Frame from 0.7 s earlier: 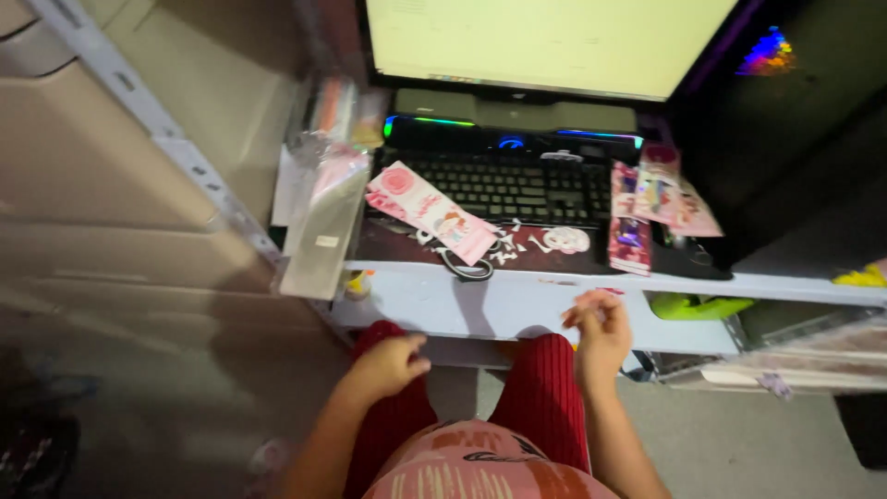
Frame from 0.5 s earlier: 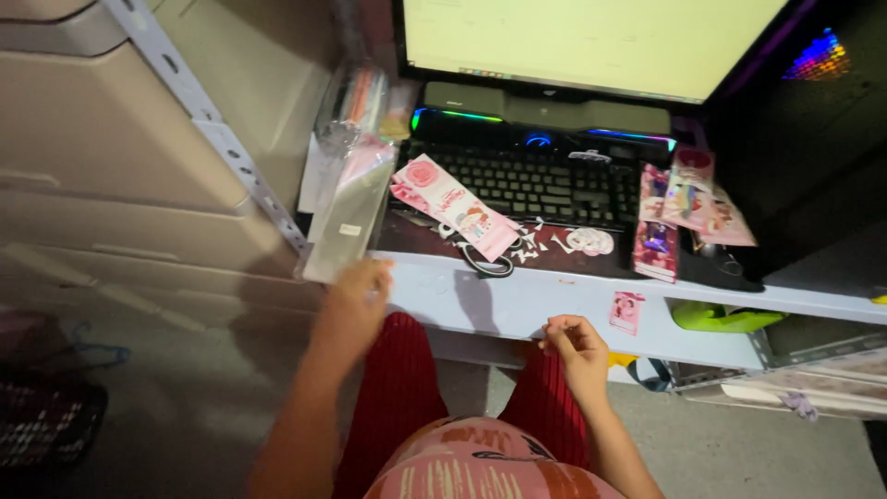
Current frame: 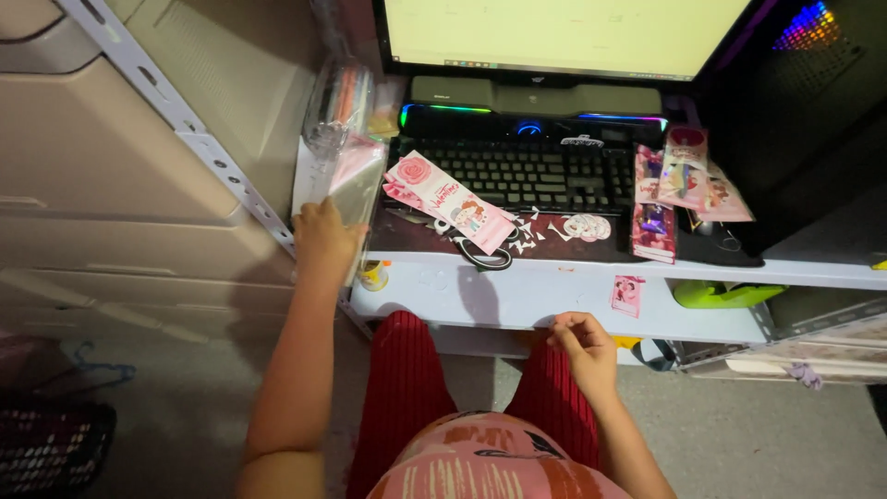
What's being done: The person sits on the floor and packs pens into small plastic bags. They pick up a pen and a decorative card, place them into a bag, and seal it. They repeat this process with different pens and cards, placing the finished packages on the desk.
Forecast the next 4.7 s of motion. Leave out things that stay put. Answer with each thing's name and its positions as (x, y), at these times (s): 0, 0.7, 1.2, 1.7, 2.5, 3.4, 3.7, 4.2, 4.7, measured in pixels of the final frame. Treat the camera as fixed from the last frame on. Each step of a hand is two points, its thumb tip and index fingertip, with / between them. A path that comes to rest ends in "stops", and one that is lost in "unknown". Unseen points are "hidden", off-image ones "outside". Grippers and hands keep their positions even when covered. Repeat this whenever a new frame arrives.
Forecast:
pack of clear plastic bags: (346, 201) (360, 168) (463, 281) (476, 299) (477, 312) (468, 322) (449, 314) (328, 144) (326, 149)
single clear plastic bag: hidden hidden hidden hidden hidden (453, 275) (323, 163) (259, 283) (376, 278)
left hand: (365, 226)/(329, 203) (353, 176)/(338, 178) (427, 249)/(366, 215) (457, 240)/(459, 229) (458, 237)/(442, 237) (447, 212)/(434, 215) (238, 140)/(257, 137) (193, 293)/(200, 287) (375, 247)/(371, 249)
right hand: (558, 326)/(557, 321) (508, 324)/(506, 319) (478, 308)/(471, 302) (489, 319)/(485, 327) (491, 328)/(497, 338) (484, 332)/(477, 329) (464, 324)/(458, 324) (339, 143)/(361, 118) (380, 270)/(375, 254)

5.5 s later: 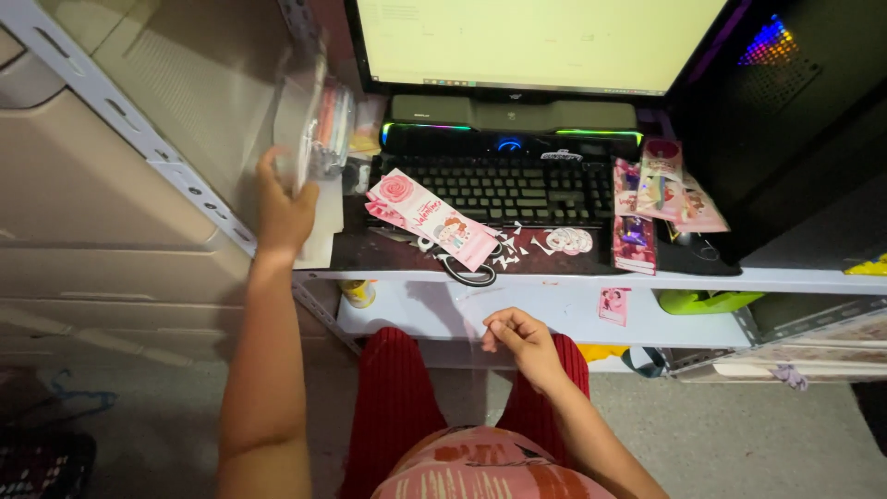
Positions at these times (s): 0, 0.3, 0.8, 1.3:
pack of clear plastic bags: (295, 125) (351, 196) (340, 228) (340, 228)
single clear plastic bag: (478, 326) (469, 326) (488, 331) (517, 331)
left hand: (312, 188)/(276, 147) (348, 235)/(334, 214) (331, 148)/(314, 140) (336, 83)/(329, 76)
right hand: (493, 325)/(483, 323) (485, 324)/(475, 325) (497, 328)/(487, 327) (529, 327)/(520, 328)

